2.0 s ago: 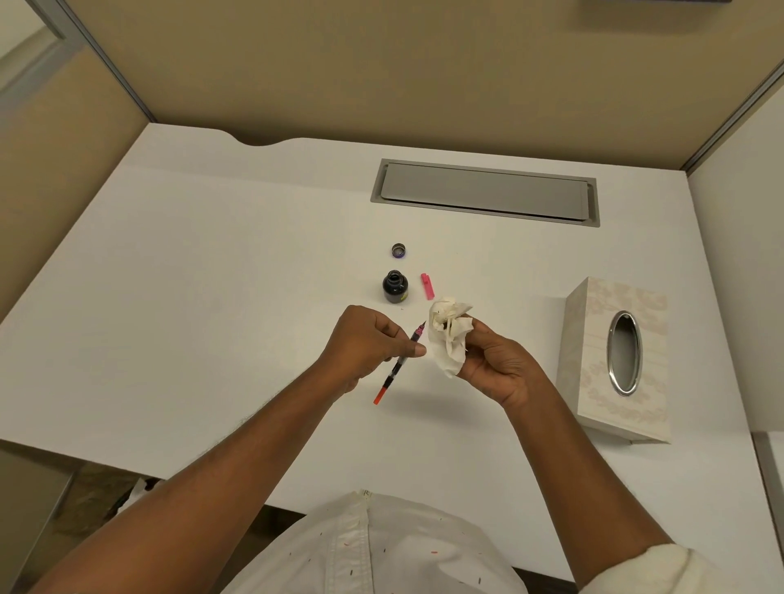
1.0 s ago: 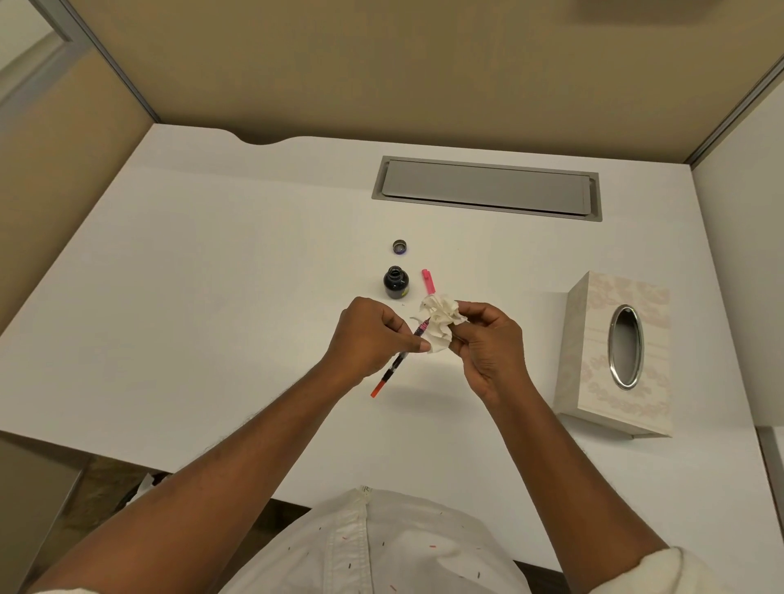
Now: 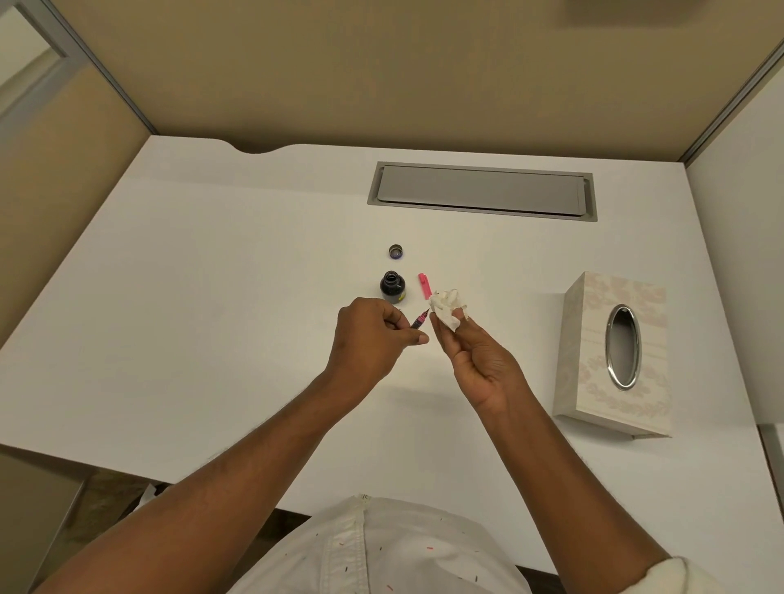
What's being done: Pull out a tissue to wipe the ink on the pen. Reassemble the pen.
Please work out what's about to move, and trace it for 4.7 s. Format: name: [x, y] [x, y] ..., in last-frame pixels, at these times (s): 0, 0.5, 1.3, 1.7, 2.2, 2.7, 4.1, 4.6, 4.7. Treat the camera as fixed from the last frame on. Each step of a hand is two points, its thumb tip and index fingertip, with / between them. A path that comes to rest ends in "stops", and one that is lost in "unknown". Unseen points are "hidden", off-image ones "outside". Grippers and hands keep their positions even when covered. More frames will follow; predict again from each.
crumpled white tissue: [447, 307] [429, 312] [428, 319] [425, 326] [439, 317] [432, 311] [403, 294] [399, 284] [398, 280]
pen nib section with ink converter: [416, 323] [421, 327] [402, 368] [404, 370] [400, 365] [402, 357] [410, 330] [404, 316] [403, 314]
left hand: [429, 336]/[411, 339] [429, 336]/[414, 340] [432, 347]/[414, 352] [433, 350]/[414, 357] [425, 351]/[409, 355] [414, 334]/[406, 335] [419, 311]/[415, 305] [411, 300]/[405, 298] [409, 295]/[403, 295]
right hand: [447, 314]/[441, 302] [429, 326]/[435, 318] [438, 320]/[428, 323] [432, 324]/[429, 320] [443, 318]/[445, 315] [431, 321]/[427, 316] [408, 326]/[408, 323] [482, 341]/[494, 331] [485, 350]/[494, 338]

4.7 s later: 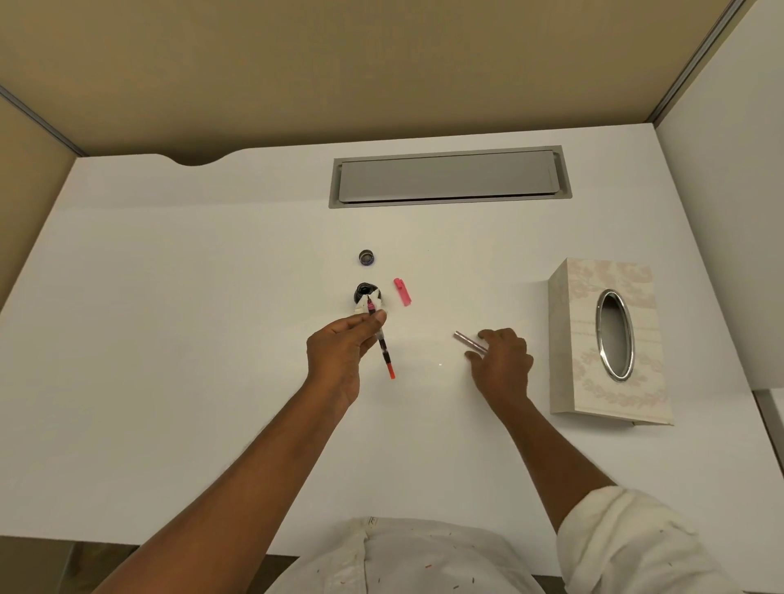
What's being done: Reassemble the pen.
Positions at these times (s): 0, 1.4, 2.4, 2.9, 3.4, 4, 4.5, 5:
crumpled white tissue: [370, 303] [359, 318] [396, 331] [403, 331] stops
pen nib section with ink converter: [381, 339] [372, 340] [401, 343] stops
translucent pen barrel: [472, 344] [413, 395] [438, 379] [453, 381] [441, 378] stops
left hand: [384, 318]/[378, 318] [367, 315]/[363, 317] [415, 340]/[410, 338] stops
right hand: [474, 353]/[482, 339] [414, 406]/[420, 400] [454, 382]/[438, 391] [460, 393]/[454, 389] [453, 398]/[454, 389] [461, 391]/[453, 399] [460, 393]/[457, 397] [454, 403]/[459, 394]

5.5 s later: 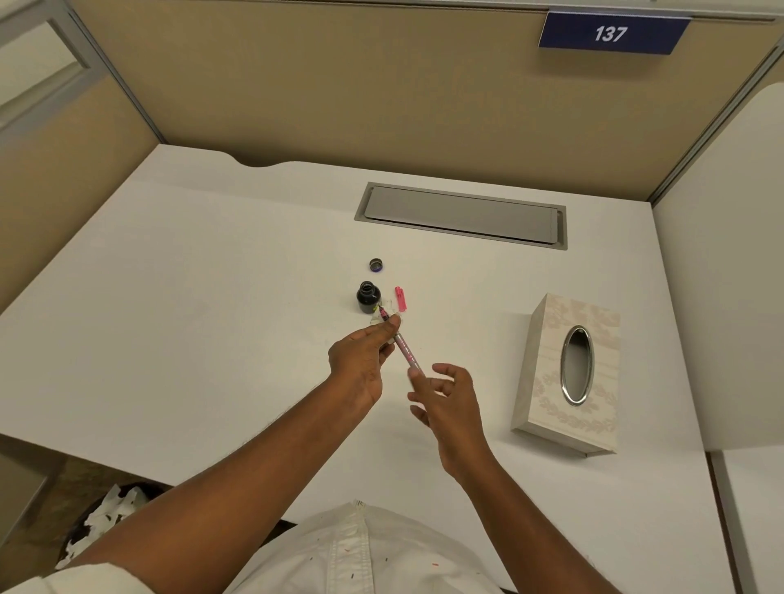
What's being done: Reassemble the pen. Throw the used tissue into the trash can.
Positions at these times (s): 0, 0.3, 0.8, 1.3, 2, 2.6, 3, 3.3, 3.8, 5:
crumpled white tissue: [383, 311] [385, 318] [388, 328] [382, 329] [339, 331] [305, 331] [294, 330] [290, 330] [290, 333] [277, 349]
pen nib section with ink converter: [390, 322] [391, 324] [394, 332] [392, 335] [415, 323] [417, 333] stops
left hand: [401, 321]/[395, 324] [404, 326]/[397, 328] [406, 337]/[400, 337] [403, 341]/[394, 342] [344, 328]/[341, 343] [306, 329]/[282, 340] [297, 328]/[273, 338] [293, 328]/[269, 339] [295, 331]/[270, 340] [284, 351]/[278, 357]
right hand: [413, 369]/[423, 372] [411, 378]/[418, 388] [404, 376]/[410, 379] [403, 373]/[403, 372] [414, 349]/[416, 352] [419, 357]/[422, 362] [418, 360]/[422, 361] [417, 361]/[422, 363] [415, 361]/[423, 361] [415, 349]/[434, 342]

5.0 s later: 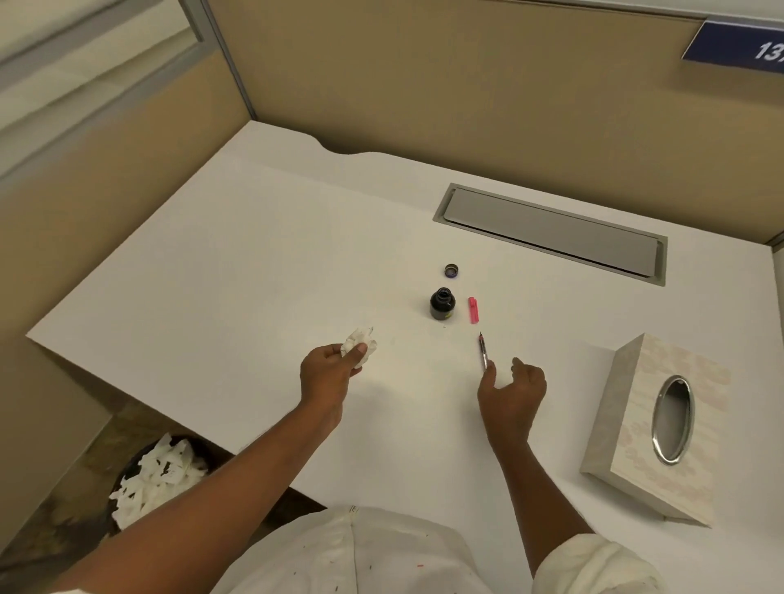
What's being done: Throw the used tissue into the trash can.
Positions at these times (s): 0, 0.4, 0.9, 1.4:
crumpled white tissue: [359, 345] [353, 372] [216, 400] [73, 459]
left hand: [365, 349]/[358, 353] [348, 375]/[347, 372] [209, 396]/[222, 396] [56, 466]/[76, 472]
right hand: [491, 368]/[510, 364] [393, 365]/[393, 352] [217, 414]/[216, 405] [70, 468]/[66, 471]

